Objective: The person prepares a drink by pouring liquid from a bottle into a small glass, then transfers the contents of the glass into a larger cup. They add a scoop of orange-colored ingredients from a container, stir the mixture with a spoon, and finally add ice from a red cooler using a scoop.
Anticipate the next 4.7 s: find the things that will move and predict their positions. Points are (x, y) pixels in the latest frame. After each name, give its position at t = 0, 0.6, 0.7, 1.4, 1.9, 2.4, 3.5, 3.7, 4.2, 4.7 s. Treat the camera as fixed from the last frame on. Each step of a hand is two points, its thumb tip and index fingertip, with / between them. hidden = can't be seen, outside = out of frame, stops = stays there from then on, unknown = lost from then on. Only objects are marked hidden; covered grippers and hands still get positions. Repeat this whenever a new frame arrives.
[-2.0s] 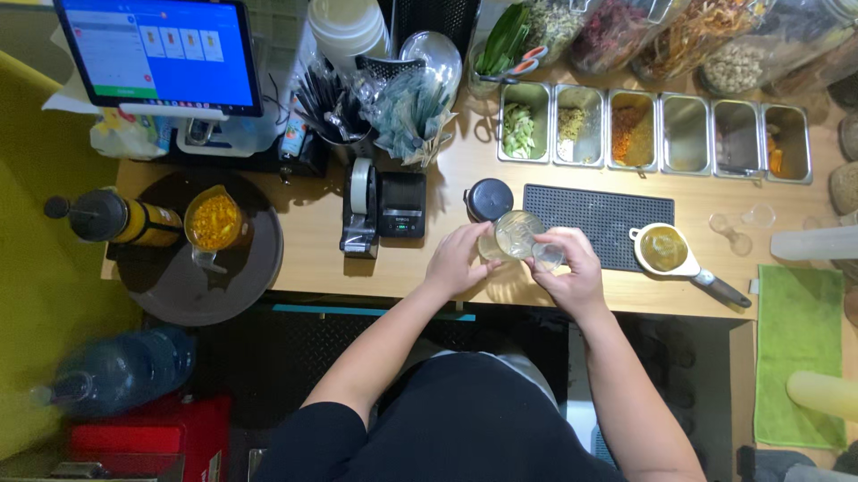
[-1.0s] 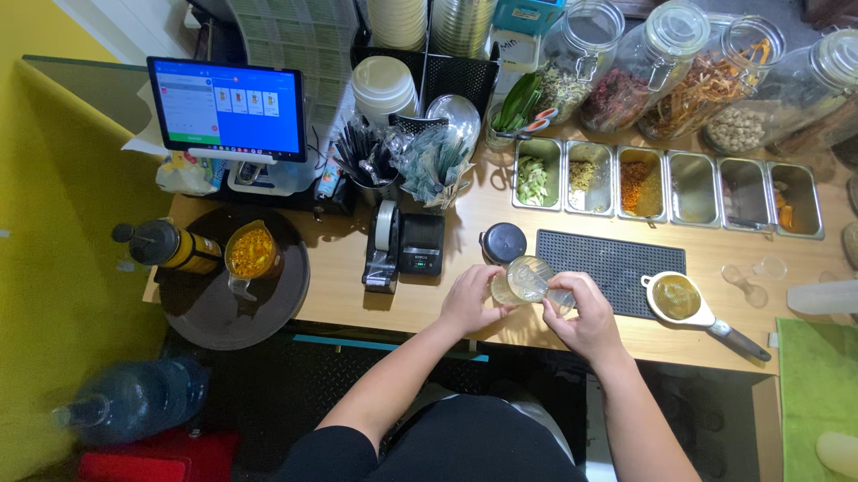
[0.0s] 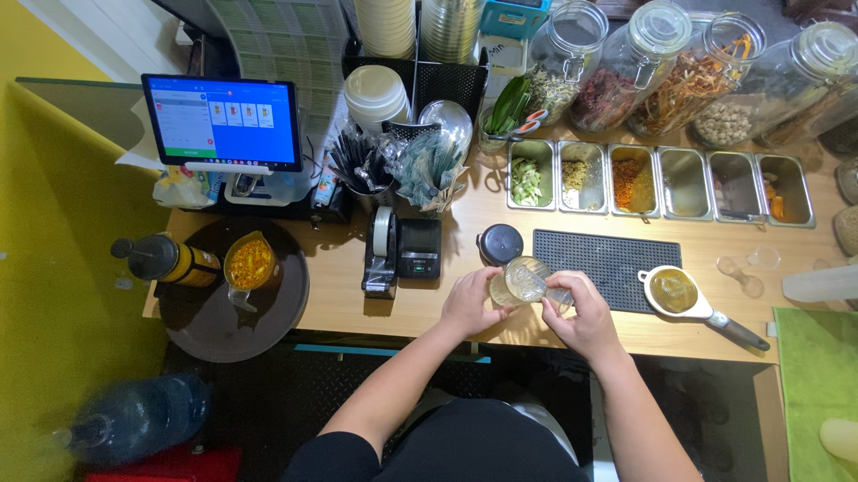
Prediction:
small clear plastic jigger: (555, 297) (555, 295) (553, 296) (552, 292) (553, 298) (553, 298) (569, 293) (569, 290) (572, 287) (563, 284)
left hand: (511, 311)/(498, 272) (510, 311)/(498, 272) (510, 310)/(497, 272) (511, 309)/(495, 270) (510, 308)/(496, 269) (511, 313)/(497, 274) (531, 314)/(498, 278) (530, 310)/(493, 280) (527, 310)/(492, 277) (513, 313)/(496, 275)
right hand: (543, 302)/(553, 281) (545, 300)/(555, 281) (545, 301)/(554, 281) (543, 302)/(552, 283) (543, 302)/(551, 281) (544, 304)/(553, 284) (562, 300)/(562, 280) (564, 299)/(561, 279) (564, 299)/(565, 278) (552, 290)/(562, 274)

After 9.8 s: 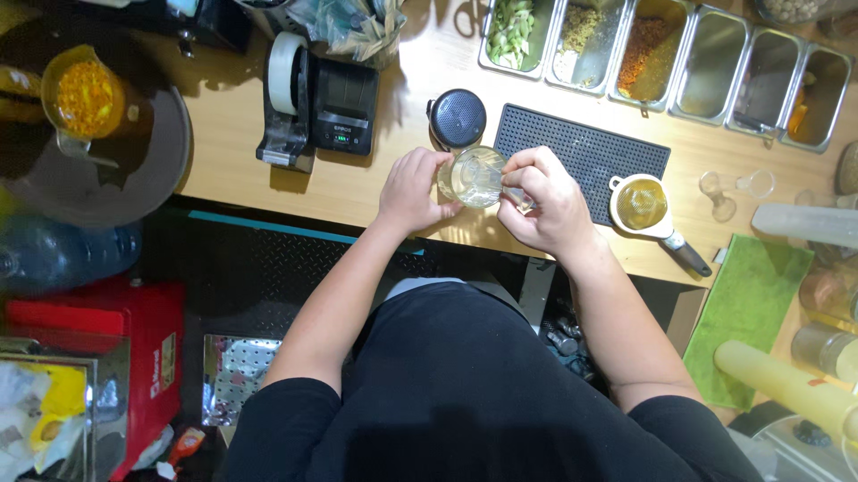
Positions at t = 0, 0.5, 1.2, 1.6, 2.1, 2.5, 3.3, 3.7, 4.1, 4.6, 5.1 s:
small clear plastic jigger: (511, 191) (507, 195) (507, 203) (517, 204) (512, 185) (568, 214) (734, 216) hidden hidden hidden hidden
left hand: (460, 205)/(447, 158) (459, 207)/(453, 157) (463, 209)/(453, 160) (466, 209)/(447, 163) (461, 206)/(447, 165) (446, 205)/(431, 163) (460, 212)/(434, 161) (425, 227)/(414, 233) (221, 244)/(240, 256) (234, 248)/(231, 258) (317, 258)/(319, 257)
right hand: (504, 197)/(509, 181) (502, 199)/(510, 185) (501, 211)/(514, 197) (508, 216)/(523, 195) (511, 194)/(518, 175) (560, 228)/(540, 222) (715, 232)/(744, 220) (539, 273)/(531, 269) (257, 249)/(247, 239) (267, 215)/(266, 212) (597, 266)/(611, 256)

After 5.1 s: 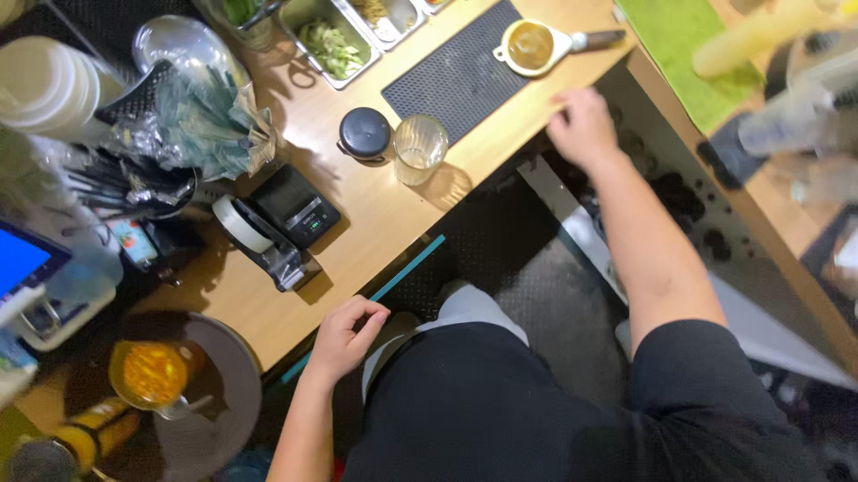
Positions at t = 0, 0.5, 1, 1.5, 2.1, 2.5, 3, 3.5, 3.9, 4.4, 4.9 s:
cream strainer with dark handle: (534, 47) (561, 62) (281, 471) outside (286, 400) (357, 177) (412, 128) (410, 129) (413, 120) (412, 123) (408, 126)
orange-stained clear measuring jug: (152, 372) (152, 372) (152, 372) (160, 352) (281, 302) (500, 140) (513, 72) (481, 75) (481, 66) (483, 49) (470, 53)
left hand: (382, 317)/(382, 316) (434, 307)/(433, 305) (311, 423)/(313, 402) outside/(266, 480) (280, 465)/(249, 416) (341, 254)/(310, 206) (395, 182)/(384, 166) (394, 181)/(384, 167) (394, 176)/(386, 162) (394, 176)/(386, 166) (391, 179)/(383, 169)
right hand: (550, 118)/(551, 102) (571, 95)/(561, 79) (328, 402)/(298, 395) (203, 380)/(202, 377) (344, 304)/(339, 317) (555, 160)/(557, 164) (572, 70)/(573, 65) (534, 56)/(555, 43) (536, 51)/(560, 32) (538, 40)/(561, 2) (526, 49)/(542, 10)

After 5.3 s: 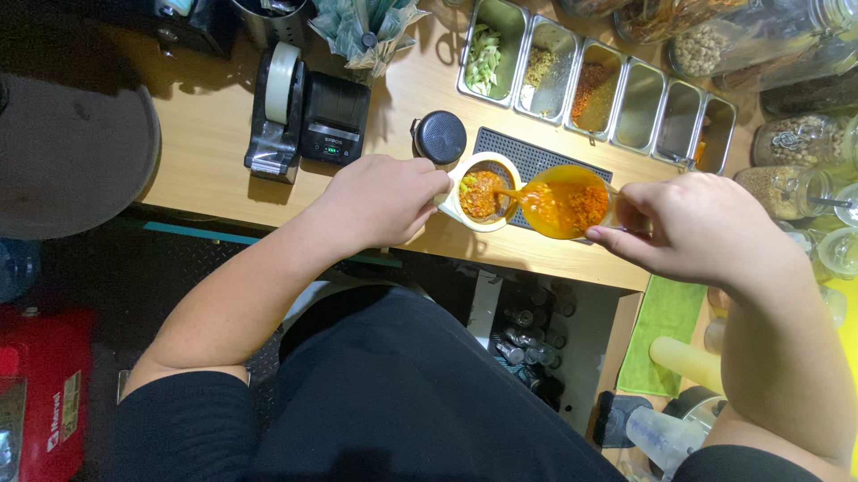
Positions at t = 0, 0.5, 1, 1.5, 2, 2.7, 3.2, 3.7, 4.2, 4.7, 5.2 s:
cream strainer with dark handle: (483, 191) (487, 192) (487, 191) (489, 193) (487, 192) (487, 190) (490, 192) (497, 195) (492, 195) (502, 197) (480, 192)
orange-stained clear measuring jug: (567, 202) (569, 199) (557, 183) (545, 175) (542, 171) (552, 175) (540, 175) (557, 167) (545, 186) (565, 162) (536, 174)
left hand: (431, 207)/(434, 194) (435, 207)/(437, 193) (435, 207)/(439, 191) (438, 206)/(442, 191) (436, 206)/(440, 189) (436, 206)/(443, 187) (436, 207)/(445, 187) (438, 212)/(449, 191) (438, 212)/(450, 190) (441, 215)/(452, 192) (429, 210)/(438, 187)
right hand: (591, 240)/(635, 231) (579, 243)/(636, 233) (556, 244)/(583, 229) (563, 226)/(583, 237) (566, 217)/(579, 219) (568, 214)/(572, 209) (561, 214)/(566, 212) (566, 213)/(575, 212) (558, 218)/(569, 224) (557, 219)/(564, 210) (571, 231)/(559, 232)

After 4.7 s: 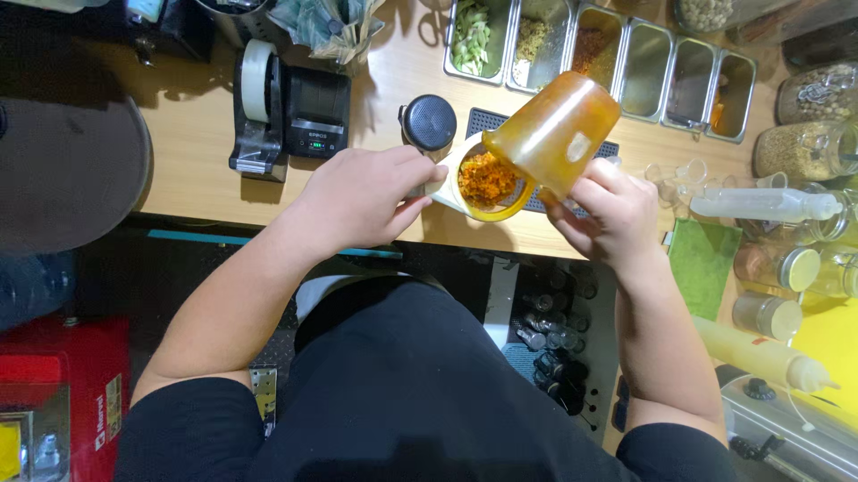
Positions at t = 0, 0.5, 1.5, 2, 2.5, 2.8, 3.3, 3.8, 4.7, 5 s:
cream strainer with dark handle: (488, 177) (467, 174) (478, 176) (498, 188) (455, 343) (431, 480) outside outside outside outside
orange-stained clear measuring jug: (555, 135) (526, 151) (573, 171) (468, 242) (448, 289) (447, 419) outside outside outside outside
left hand: (426, 201)/(436, 176) (415, 197)/(423, 173) (419, 201)/(425, 178) (423, 215)/(439, 187) (411, 325)/(438, 317) (417, 447)/(444, 452) outside outside outside outside
right hand: (551, 197)/(557, 186) (566, 208)/(555, 210) (594, 241)/(562, 235) (490, 285)/(491, 291) (418, 366)/(422, 351) (391, 456)/(391, 445) outside outside outside outside

